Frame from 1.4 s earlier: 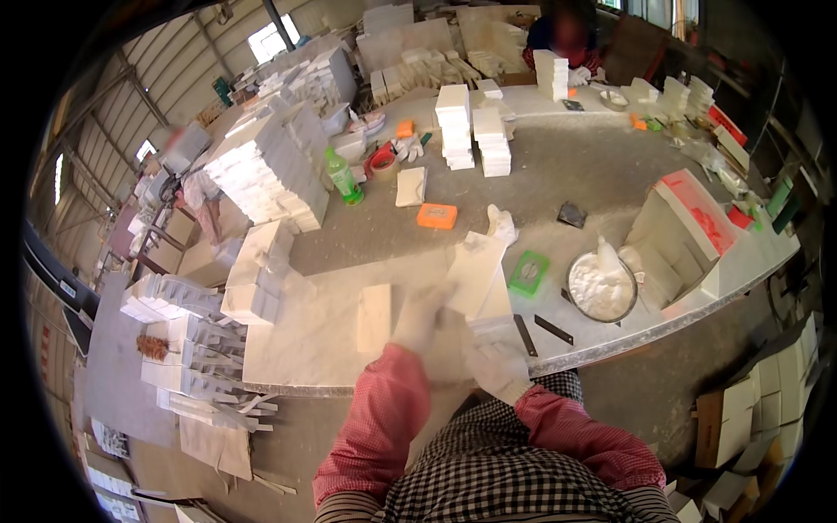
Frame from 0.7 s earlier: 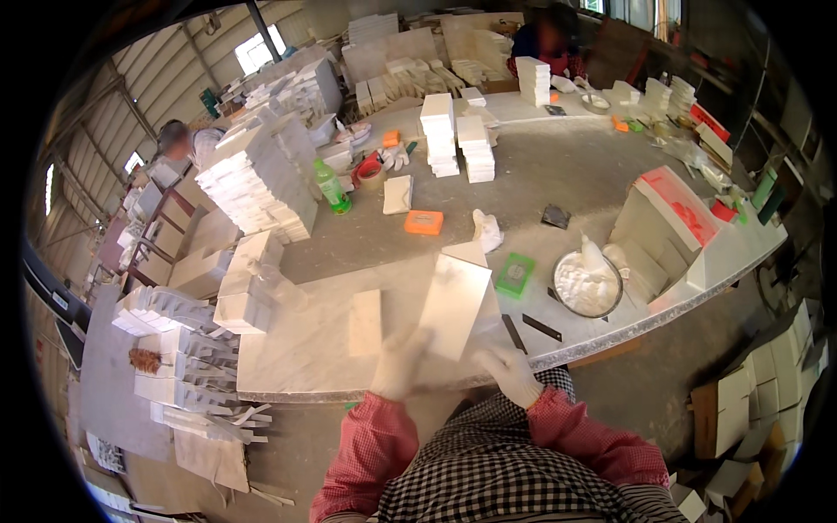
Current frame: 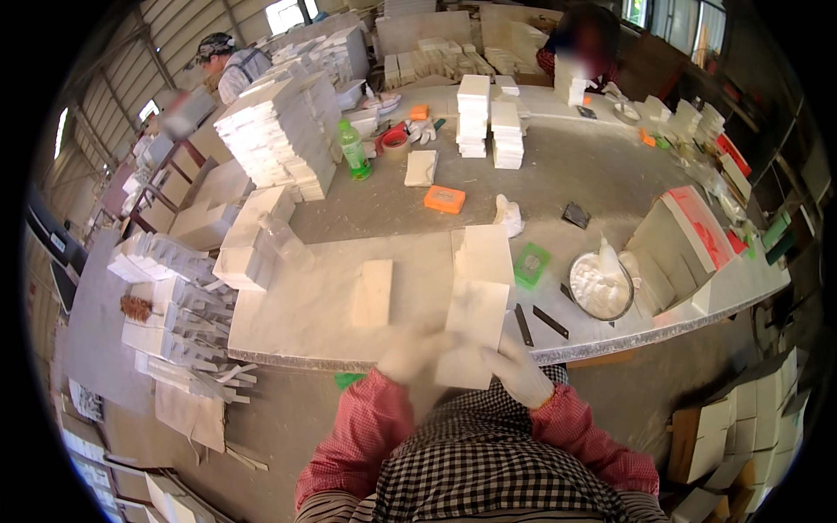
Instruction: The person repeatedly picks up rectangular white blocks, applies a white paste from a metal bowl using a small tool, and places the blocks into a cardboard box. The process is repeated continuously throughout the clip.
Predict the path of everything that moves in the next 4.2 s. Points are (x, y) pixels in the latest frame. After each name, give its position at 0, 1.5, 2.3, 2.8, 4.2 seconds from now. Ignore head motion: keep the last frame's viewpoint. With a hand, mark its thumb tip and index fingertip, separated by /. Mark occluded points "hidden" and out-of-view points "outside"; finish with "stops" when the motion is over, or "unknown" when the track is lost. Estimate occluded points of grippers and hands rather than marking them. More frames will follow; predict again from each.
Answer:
white rectangular stone tile: (472, 333) (470, 344) (464, 353) (438, 319) (466, 296)
left hand: (458, 335)/(466, 321) (471, 363)/(473, 354) (453, 331)/(462, 332) (418, 297)/(429, 300) (460, 335)/(475, 324)
right hand: (481, 354)/(467, 336) (484, 326)/(488, 304) (494, 329)/(491, 313) (472, 352)/(471, 347) (498, 334)/(482, 329)

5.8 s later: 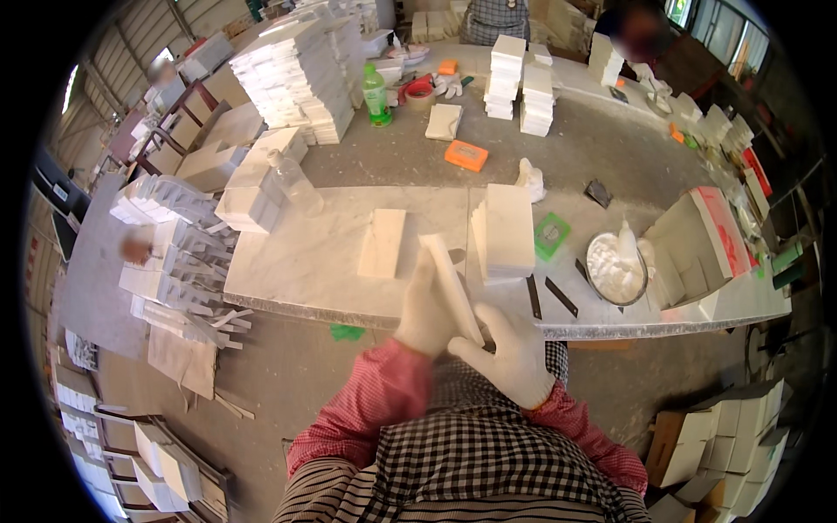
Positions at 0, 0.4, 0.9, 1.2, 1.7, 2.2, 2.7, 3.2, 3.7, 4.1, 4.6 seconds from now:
white rectangular stone tile: (452, 289) (466, 295) (455, 299) (458, 307) (440, 303) (444, 323) (505, 359) (576, 279) (574, 265) stops
thin metal scraper blade: (534, 295) (534, 295) (534, 295) (534, 295) (534, 295) (550, 297) (585, 293) (630, 273) (629, 273) (628, 275) (623, 271)
left hand: (422, 253)/(461, 256) (446, 269)/(448, 261) (470, 297)/(441, 265) (457, 287)/(442, 272) (435, 276)/(423, 280) (436, 292)/(443, 297) (497, 326)/(510, 339) (588, 248)/(579, 259) (583, 237)/(576, 246) stops
right hand: (460, 341)/(476, 316) (487, 339)/(492, 324) (478, 337)/(483, 331) (500, 323)/(503, 314) (522, 322)/(526, 311) (531, 326)/(534, 316) (563, 316)/(566, 306) (619, 298)/(617, 296) (621, 302)/(617, 301) (623, 302)/(618, 301) (615, 304)/(609, 299)

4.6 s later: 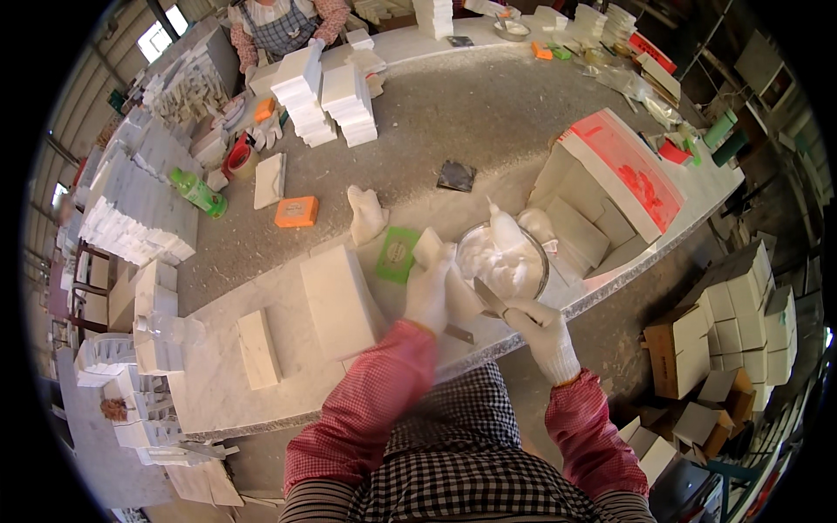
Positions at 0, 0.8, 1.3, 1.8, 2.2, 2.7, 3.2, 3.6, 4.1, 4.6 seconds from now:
thin metal scraper blade: (490, 297) (487, 298) (496, 295) (485, 299) (480, 299) (479, 299) (509, 296) (482, 306) stops
small white squeeze bottle: (505, 229) (505, 229) (505, 229) (505, 229) (505, 229) (505, 229) (505, 229) (505, 229) (512, 240) (505, 289)
right hand: (511, 315)/(504, 308) (506, 318)/(508, 306) (511, 314)/(512, 303) (505, 313)/(496, 318) (496, 314)/(488, 316) (497, 314)/(487, 315) (531, 310)/(530, 300) (525, 266)/(533, 252) (498, 241)/(511, 222) (507, 294)/(510, 285)

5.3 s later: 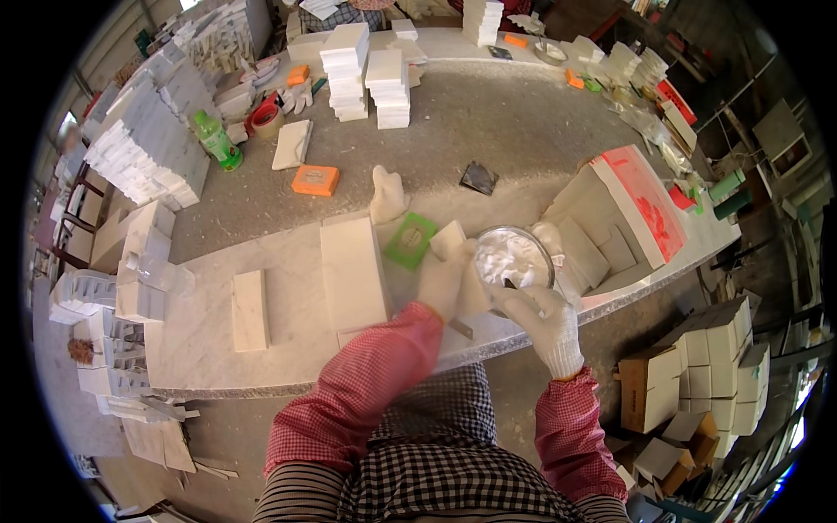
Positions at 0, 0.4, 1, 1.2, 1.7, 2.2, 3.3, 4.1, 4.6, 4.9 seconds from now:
white rectangular stone tile: (467, 271) (467, 270) (467, 269) (467, 269) (467, 268) (467, 269) (490, 233) (471, 237) (447, 251) (373, 261)
thin metal scraper blade: (510, 285) (510, 285) (510, 285) (510, 285) (510, 285) (510, 285) (579, 315) (599, 307) (578, 319) (505, 342)
small white squeeze bottle: (513, 302) (512, 301) (511, 301) (511, 300) (526, 254) (519, 231) stops
left hand: (473, 242)/(459, 247) (473, 243)/(456, 247) (471, 241)/(453, 243) (472, 240)/(453, 244) (473, 243)/(461, 246) (474, 244)/(464, 248) (483, 218)/(481, 205) (463, 217)/(461, 207) (434, 218)/(436, 210) (363, 234)/(365, 226)
right hand: (512, 303)/(510, 300) (513, 304)/(510, 301) (513, 303)/(511, 299) (512, 303)/(511, 299) (530, 261)/(532, 252) (523, 241)/(529, 230) (530, 309)/(530, 305) (536, 301)/(539, 294) (526, 313)/(530, 302) (467, 334)/(464, 323)

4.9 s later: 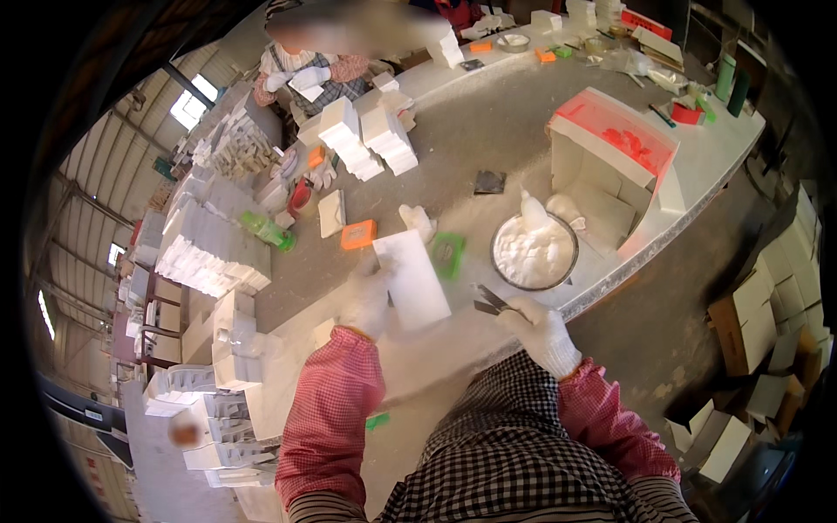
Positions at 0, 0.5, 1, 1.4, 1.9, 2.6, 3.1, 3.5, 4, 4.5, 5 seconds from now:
white rectangular stone tile: (412, 280) (402, 292) (407, 300) stops
thin metal scraper blade: (494, 298) (465, 289) (443, 283) (429, 279) (429, 276) (443, 300) (420, 272) (423, 275) (427, 296) (426, 280) (433, 300)
left hand: (396, 261)/(398, 255) (385, 285)/(370, 279) (404, 261)/(394, 245) (397, 262)/(396, 248) stops
right hand: (506, 316)/(504, 308) (454, 308)/(446, 308) (440, 297)/(424, 305) (435, 294)/(427, 311) (432, 295)/(433, 316) (448, 314)/(455, 337) (429, 293)/(433, 313) (430, 292)/(437, 315) (436, 312)/(439, 332) (433, 298)/(435, 319) (441, 316)/(445, 333)

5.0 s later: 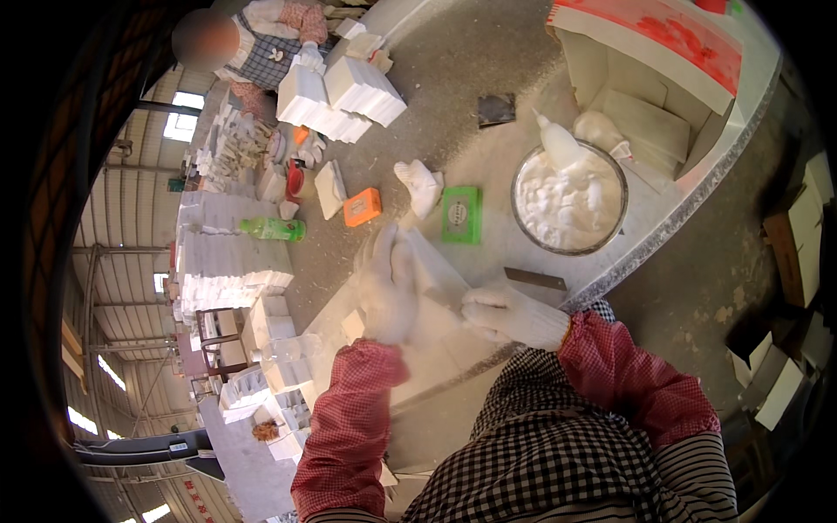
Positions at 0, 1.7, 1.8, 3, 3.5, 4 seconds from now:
thin metal scraper blade: (445, 299) (438, 290) (441, 294) (436, 270) (443, 279) (447, 279)
right hand: (464, 305)/(473, 323) (458, 307)/(464, 317) (460, 312)/(464, 318) (457, 284)/(452, 294) (470, 284)/(472, 280) (468, 281)/(481, 279)

